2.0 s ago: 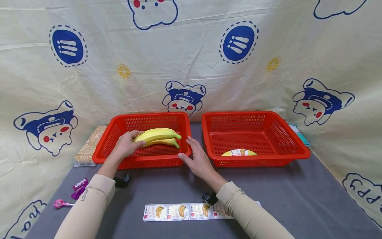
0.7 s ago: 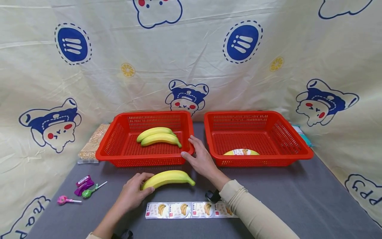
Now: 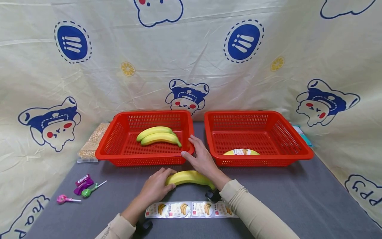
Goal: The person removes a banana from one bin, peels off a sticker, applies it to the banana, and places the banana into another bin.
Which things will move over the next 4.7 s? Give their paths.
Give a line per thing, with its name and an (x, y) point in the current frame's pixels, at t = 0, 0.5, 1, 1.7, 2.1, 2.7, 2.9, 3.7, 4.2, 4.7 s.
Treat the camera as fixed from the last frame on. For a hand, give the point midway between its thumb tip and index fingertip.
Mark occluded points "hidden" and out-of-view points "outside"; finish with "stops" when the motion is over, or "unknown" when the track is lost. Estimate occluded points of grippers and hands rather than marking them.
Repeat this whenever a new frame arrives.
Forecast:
left hand: (183, 178) (190, 178) (190, 179) (209, 200) (216, 207) stops
right hand: (192, 145) (192, 145) (195, 148) (219, 184) (232, 202) (233, 207) (232, 206) (233, 210) (234, 208) (236, 206)

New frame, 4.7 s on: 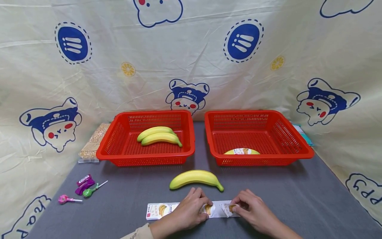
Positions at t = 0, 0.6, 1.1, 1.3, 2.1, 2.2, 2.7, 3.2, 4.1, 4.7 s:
white banana label sticker: (229, 209) (220, 193) (210, 187) (207, 187) (199, 184) (198, 183) (197, 174) (197, 174) (196, 175) (197, 177)
left hand: (217, 209) (217, 194) (214, 188) (211, 188) (202, 183) (201, 181) (197, 173) stops
right hand: (237, 205) (228, 191) (219, 187) (217, 188) (211, 185) (210, 183) (210, 175) stops

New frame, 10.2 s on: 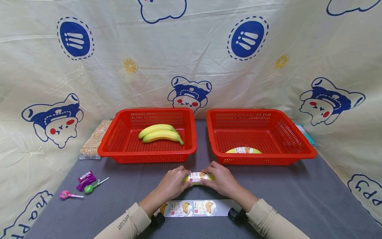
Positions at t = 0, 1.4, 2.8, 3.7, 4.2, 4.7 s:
left hand: (199, 177) (202, 176) (190, 180) (191, 179) (191, 179) (193, 175)
right hand: (207, 177) (207, 178) (208, 178) (255, 165) (268, 157) (267, 157)

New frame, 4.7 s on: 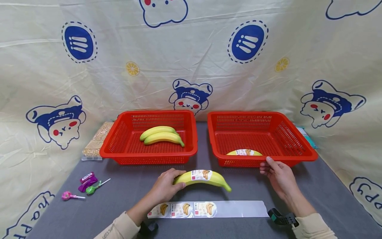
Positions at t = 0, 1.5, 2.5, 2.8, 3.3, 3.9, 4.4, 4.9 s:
yellow banana: (202, 177) (245, 139) (242, 146) stops
white banana label sticker: (201, 175) (244, 137) (241, 145) stops
left hand: (193, 177) (238, 141) (237, 145) (239, 142) (233, 139) (193, 134) (168, 128) (159, 127)
right hand: (268, 159) (268, 159) (268, 159) (268, 159) (257, 164) (228, 165) (205, 156) (196, 145)

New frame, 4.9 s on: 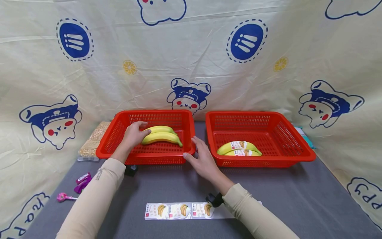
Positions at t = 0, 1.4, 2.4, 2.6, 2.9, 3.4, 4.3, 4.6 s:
yellow banana: (162, 137) (162, 137) (164, 138) (163, 134) (161, 125) (156, 123) (166, 174) (174, 178)
left hand: (156, 127) (159, 137) (161, 136) (159, 134) (156, 129) (150, 132) (158, 180) (168, 183)

